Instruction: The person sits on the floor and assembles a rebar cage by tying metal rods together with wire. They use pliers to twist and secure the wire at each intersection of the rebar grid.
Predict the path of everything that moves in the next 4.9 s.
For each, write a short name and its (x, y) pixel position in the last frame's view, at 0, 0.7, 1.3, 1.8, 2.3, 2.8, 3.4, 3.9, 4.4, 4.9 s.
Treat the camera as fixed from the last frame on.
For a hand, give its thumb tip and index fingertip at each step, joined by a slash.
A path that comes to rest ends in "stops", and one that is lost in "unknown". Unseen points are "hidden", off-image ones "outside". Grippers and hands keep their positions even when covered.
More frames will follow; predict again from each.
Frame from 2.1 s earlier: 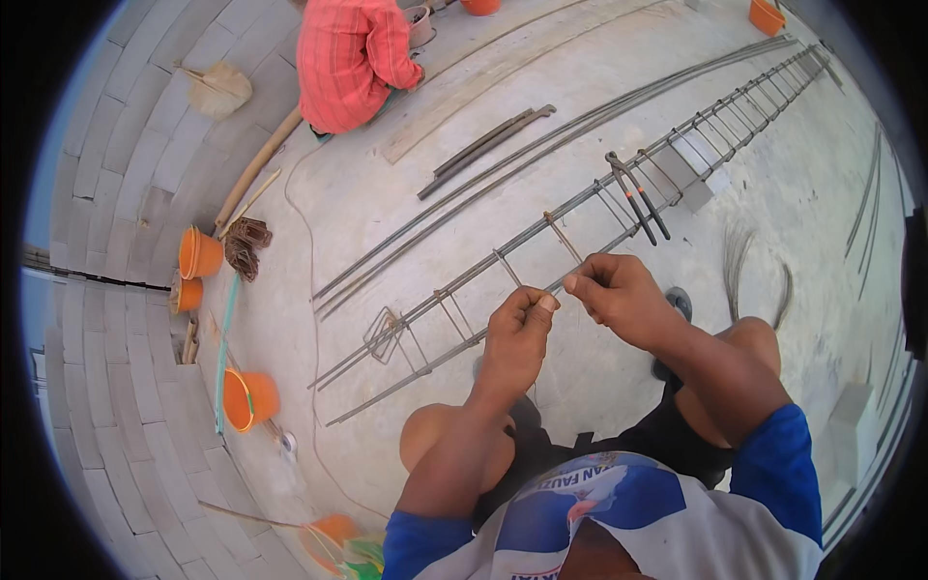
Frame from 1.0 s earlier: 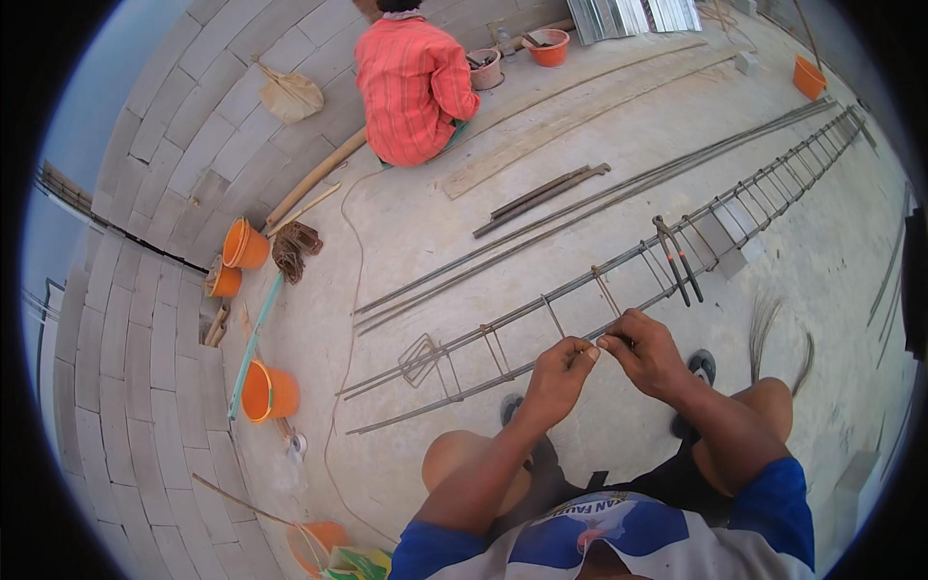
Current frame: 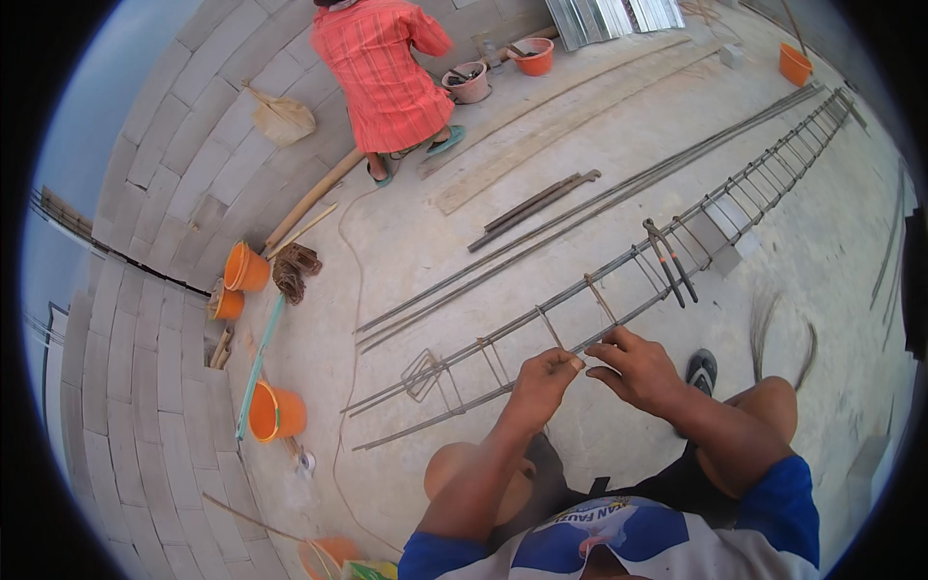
thin tie wire: (584, 365) (593, 360) (593, 362) (598, 411) (589, 375) (607, 391) (584, 419) (575, 384) (583, 373) (597, 370)
left hand: (577, 359)/(579, 367) (587, 358)/(586, 365) (582, 365)/(583, 370) (589, 411)/(589, 411) (570, 379)/(570, 376) (573, 393)/(578, 383) (561, 402)/(559, 396) (564, 397)/(566, 389) (554, 396)/(552, 391) (557, 390)/(556, 386)
right hand: (592, 370)/(597, 358) (600, 365)/(602, 363) (607, 365)/(612, 362) (611, 411)/(608, 409) (616, 386)/(614, 384) (651, 399)/(648, 393) (617, 432)/(616, 430) (593, 387)/(587, 372) (614, 361)/(622, 355) (638, 365)/(641, 359)

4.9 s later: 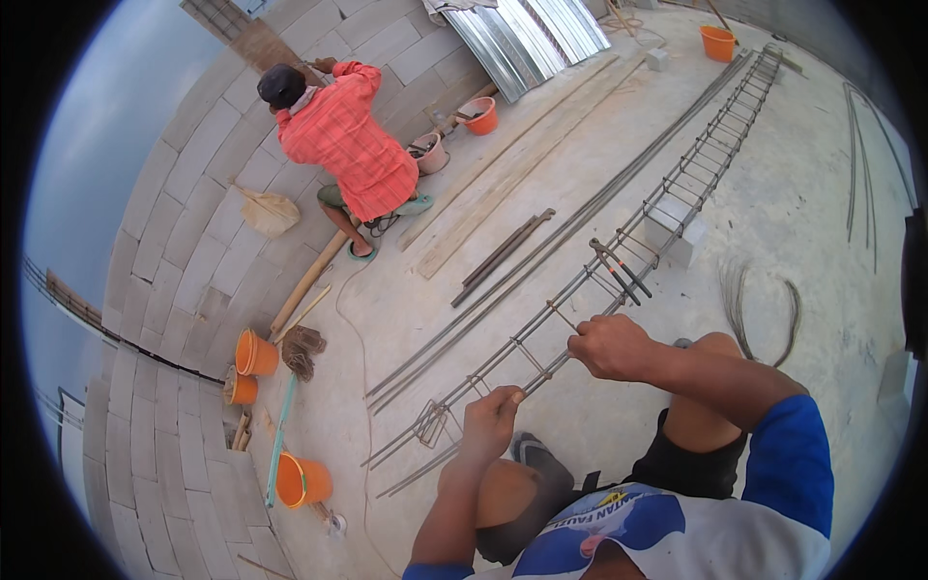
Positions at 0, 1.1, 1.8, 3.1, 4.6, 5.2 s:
thin tie wire: (545, 371) (508, 361) (519, 351) (457, 275) (449, 307) (466, 324)
left hand: (515, 394)/(517, 392) (471, 389)/(480, 388) (503, 393)/(505, 390) (435, 352)/(440, 346) (415, 406)/(416, 400) (423, 406)/(427, 403)
right hand: (578, 358)/(583, 354) (559, 347)/(571, 341) (544, 310)/(539, 307) (543, 222)/(551, 219) (592, 270)/(593, 265) (590, 297)/(592, 290)

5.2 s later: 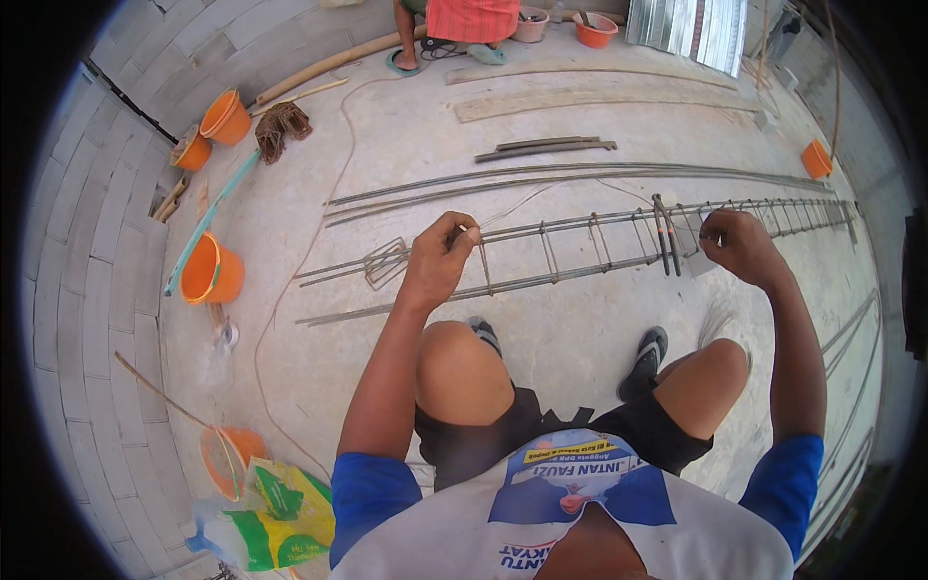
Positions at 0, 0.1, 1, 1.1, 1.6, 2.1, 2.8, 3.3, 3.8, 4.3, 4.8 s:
thin tie wire: (592, 178) (592, 183) (600, 213) (605, 227) (608, 244) (599, 263) (583, 283) (584, 268) (572, 247) (597, 234) (591, 246)
left hand: (472, 235)/(473, 233) (473, 237)/(470, 236) (451, 228)/(448, 226) (447, 227)/(443, 225) (476, 230)/(477, 232) (455, 227)/(453, 230) (453, 223)/(449, 224) (435, 231)/(430, 236) (477, 232)/(472, 236) (470, 246)/(467, 245) (492, 206)/(483, 215)
right hand: (708, 242)/(709, 238) (699, 260)/(700, 257) (679, 268)/(684, 266) (676, 275)/(683, 276) (668, 275)/(671, 279) (676, 276)/(680, 275) (684, 307)/(684, 305) (685, 300)/(684, 300) (670, 301)/(667, 286) (732, 238)/(740, 239) (691, 271)/(701, 272)

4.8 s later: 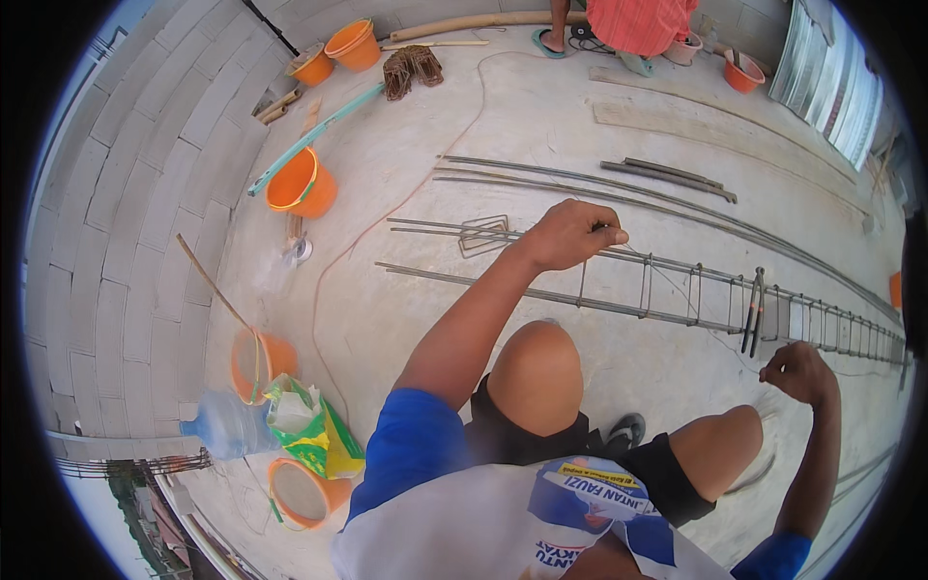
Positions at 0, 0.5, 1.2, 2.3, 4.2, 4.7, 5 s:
thin tie wire: (696, 307) (704, 270) (768, 331) (784, 407) (855, 415) (885, 397) hidden
left hand: (622, 233)/(608, 236) (656, 193)/(640, 194) (654, 234)/(640, 231) (790, 390)/(791, 377) (858, 386)/(853, 361) (865, 451)/(898, 378) unknown
right hand: (769, 367)/(776, 372) (762, 373)/(773, 379) (829, 423)/(817, 430) (768, 443)/(783, 421) (826, 448)/(822, 433) (863, 463)/(866, 442) (862, 433)/(865, 411)

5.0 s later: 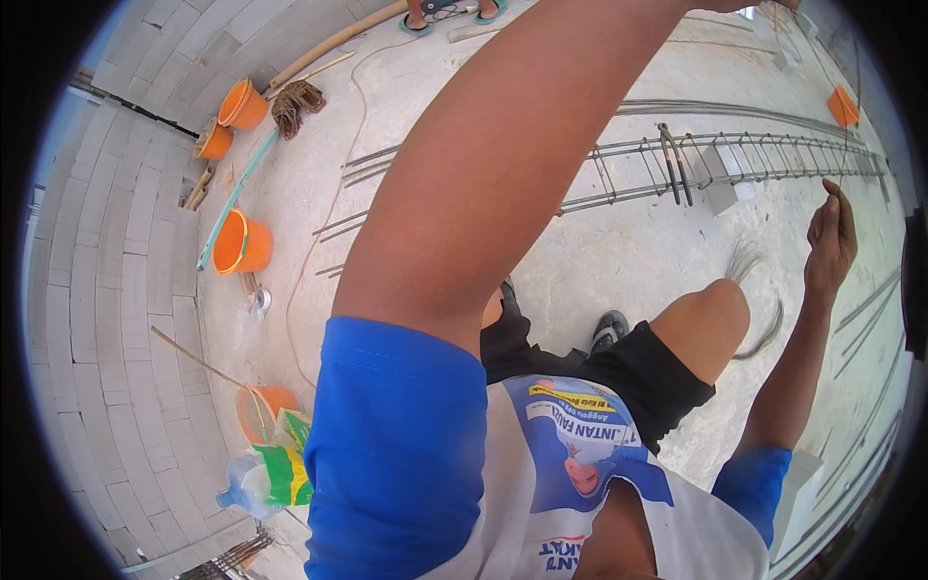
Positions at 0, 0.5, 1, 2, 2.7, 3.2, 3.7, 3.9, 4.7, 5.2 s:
thin tie wire: (838, 101) (782, 191) (731, 239) (585, 218) (581, 221) (566, 217) (617, 277) (616, 276) (621, 269) (622, 269)
left hand: (782, 31)/outside (691, 199)/(682, 199) (628, 189)/(626, 192) (577, 189)/(568, 202) (568, 206)/(561, 202) (566, 198)/(559, 196) (566, 194)/(563, 202) (566, 196)/(563, 202) (555, 223)/(552, 215) (561, 213)/(552, 203)
right hand: (840, 203)/(832, 184) (901, 202)/(896, 175) (827, 316)/(834, 316) (604, 242)/(592, 233) (587, 239)/(581, 233) (573, 219)/(568, 217) (567, 218)/(569, 221) stops

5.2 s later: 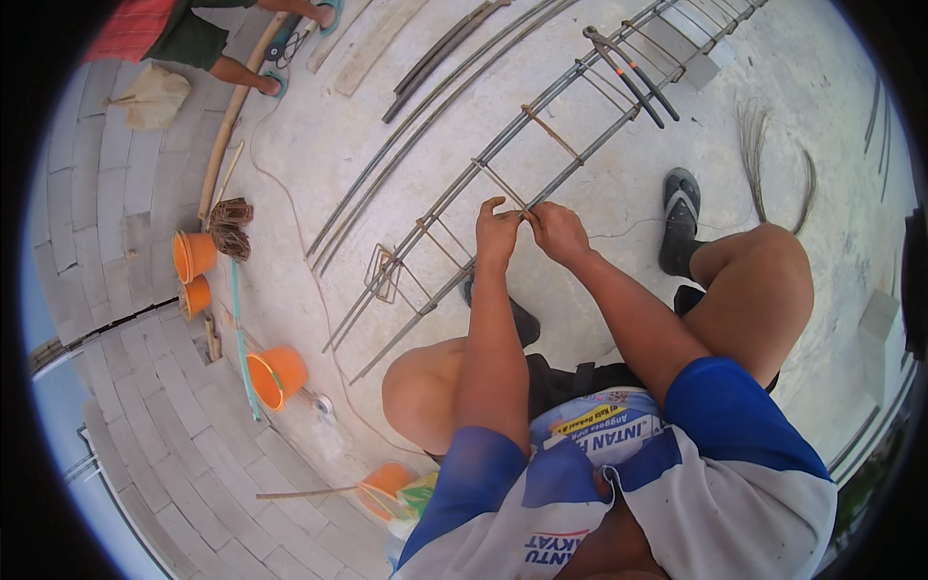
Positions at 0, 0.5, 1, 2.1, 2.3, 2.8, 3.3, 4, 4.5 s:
thin tie wire: (621, 233) (625, 231) (628, 236) (624, 236) (630, 224) (631, 235) (593, 255) (673, 238) (622, 291)
pliers with black and orange handles: (629, 74) (629, 74) (629, 74) (629, 74) (629, 74) (629, 74) (619, 64) (594, 228) (597, 228)
left hand: (518, 214)/(503, 203) (512, 205)/(507, 205) (515, 204)/(513, 202) (532, 205)/(529, 209) (531, 205)/(528, 209) (529, 206)/(528, 211) (523, 208)/(523, 211) (540, 223)/(553, 224) (554, 234)/(552, 220)
right hand: (528, 215)/(535, 218) (529, 215)/(536, 220) (529, 216)/(536, 219) (544, 228)/(549, 226) (542, 204)/(547, 199) (540, 224)/(550, 222) (623, 103)/(643, 81) (604, 262)/(603, 261) (631, 253)/(602, 216)

